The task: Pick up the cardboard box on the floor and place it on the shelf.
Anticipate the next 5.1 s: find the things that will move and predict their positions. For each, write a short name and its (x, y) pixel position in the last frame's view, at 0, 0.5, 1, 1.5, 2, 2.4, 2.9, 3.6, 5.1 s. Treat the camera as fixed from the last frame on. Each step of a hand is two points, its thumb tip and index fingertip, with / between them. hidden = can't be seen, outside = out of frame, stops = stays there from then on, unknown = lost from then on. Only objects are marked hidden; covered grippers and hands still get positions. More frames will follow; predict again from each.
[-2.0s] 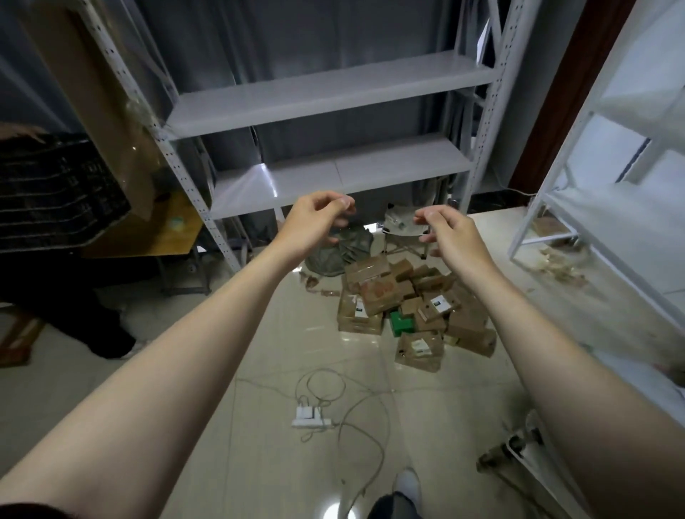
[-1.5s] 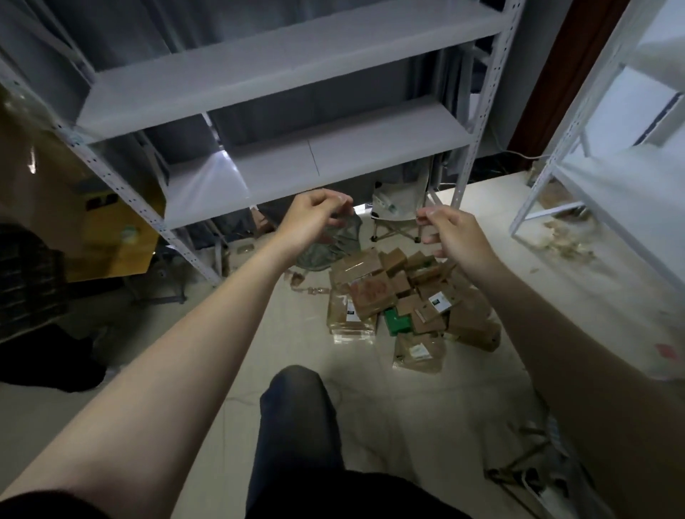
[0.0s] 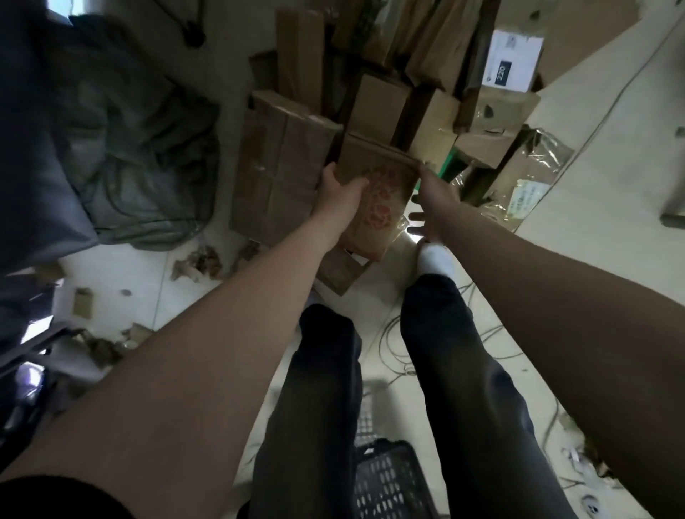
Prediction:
cardboard box with red print and white label: (375, 198) (428, 144) hidden hidden hidden hidden hidden hidden hidden
left hand: (366, 177)/(336, 164) (345, 118)/(364, 142) unknown
right hand: (419, 165)/(414, 184) (521, 98)/(491, 125) unknown

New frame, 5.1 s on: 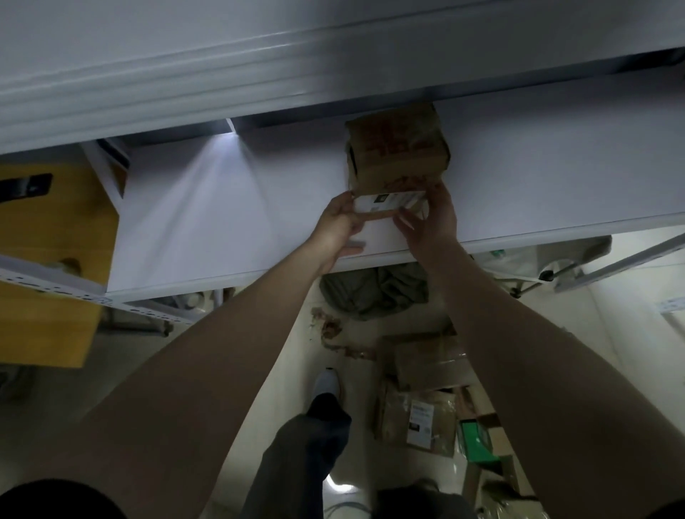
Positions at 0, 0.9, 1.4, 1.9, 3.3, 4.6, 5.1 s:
cardboard box marked 3-3-4: (430, 362) (430, 362) (430, 362) (455, 373) outside (279, 219) (290, 202)
left hand: (359, 224)/(360, 197) (468, 317)/(474, 311) (456, 370)/(453, 358) (463, 337)/(456, 346) outside (248, 252)/(238, 242) (256, 246)/(238, 226)
right hand: (421, 191)/(421, 180) (538, 342)/(530, 335) (485, 408)/(474, 406) (497, 402)/(472, 388) outside (311, 245)/(311, 216) (302, 248)/(303, 244)

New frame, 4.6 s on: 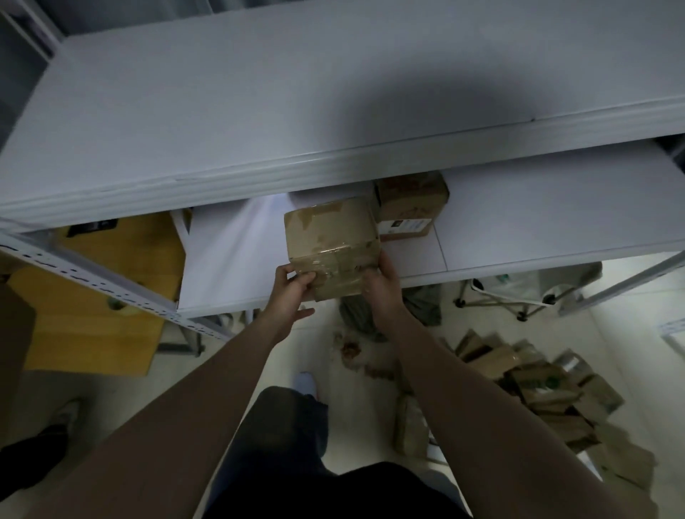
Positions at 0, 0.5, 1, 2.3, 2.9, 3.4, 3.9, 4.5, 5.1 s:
cardboard box marked 3-3-4: (333, 248) (337, 235) (336, 227) hidden hidden hidden hidden (361, 233) (361, 233)
glossy taped cardboard box with black print: (415, 430) (415, 430) (415, 430) (415, 430) (433, 436) (443, 440) (506, 413) outside hidden
left hand: (312, 273)/(303, 266) (316, 269)/(299, 254) (306, 275)/(298, 261) (474, 415)/(478, 412) (449, 420)/(448, 410) (457, 400)/(446, 416) (512, 364)/(496, 390) outside unknown
right hand: (361, 268)/(360, 246) (349, 271)/(347, 269) (330, 237)/(336, 247) (507, 457)/(503, 454) (466, 459)/(459, 460) (487, 479)/(466, 462) (593, 442)/(554, 441) outside unknown

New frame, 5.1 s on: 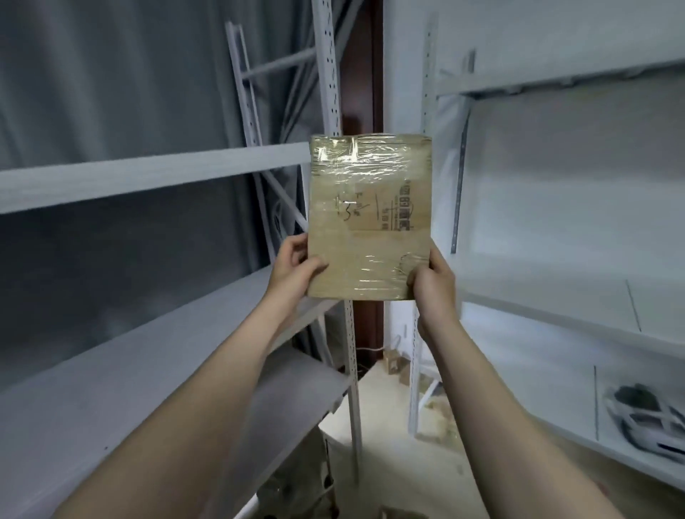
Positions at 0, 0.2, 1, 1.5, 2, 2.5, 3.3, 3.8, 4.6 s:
glossy taped cardboard box with black print: (369, 216) (335, 135) outside outside outside outside hidden hidden hidden
left hand: (326, 262)/(315, 241) (289, 188)/(270, 170) outside unknown
right hand: (416, 279)/(403, 234) (386, 212)/(379, 158) outside outside outside outside (234, 329)/(216, 327) (371, 509)/(364, 515) outside

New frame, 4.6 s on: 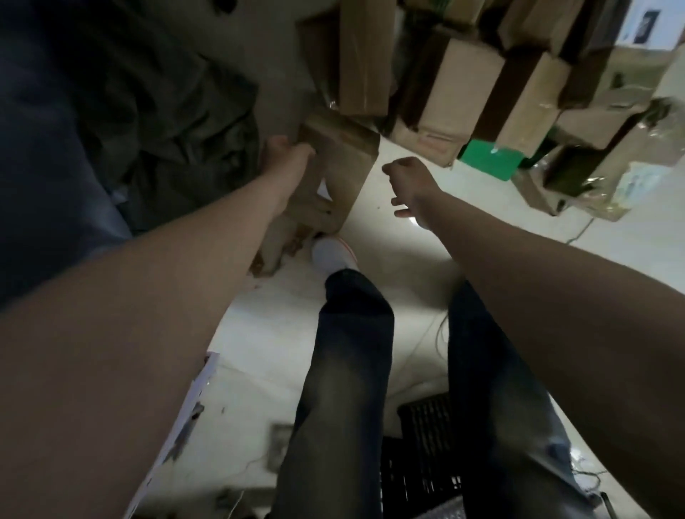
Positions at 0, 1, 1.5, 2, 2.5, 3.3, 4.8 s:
cardboard box with yellow-white label marked 3-1-1: (332, 171) (519, 43) hidden hidden hidden hidden hidden
left hand: (312, 152)/(306, 152) (396, 93)/(413, 78) unknown
right hand: (387, 168)/(387, 172) (528, 137)/(526, 93) unknown

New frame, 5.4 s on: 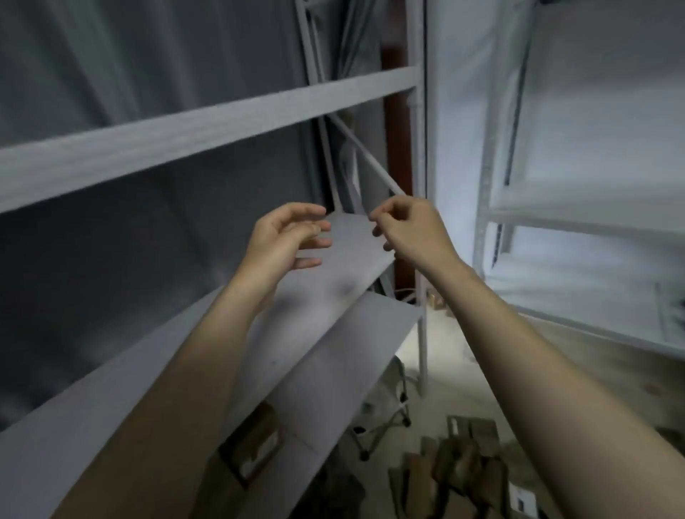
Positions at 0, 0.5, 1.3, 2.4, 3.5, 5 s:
narrow cardboard box marked 3-3-9: (521, 500) (521, 500) (525, 494) (494, 424) (337, 344) (353, 415)
left hand: (312, 228)/(324, 215) (469, 361)/(473, 358) (515, 513)/(512, 507) (489, 427)/(478, 423) (314, 374)/(314, 371) (341, 475)/(323, 455)
right hand: (381, 216)/(368, 223) (521, 370)/(517, 375) (536, 511)/(544, 517) (515, 424)/(511, 421) (390, 331)/(391, 329) (382, 381)/(373, 379)

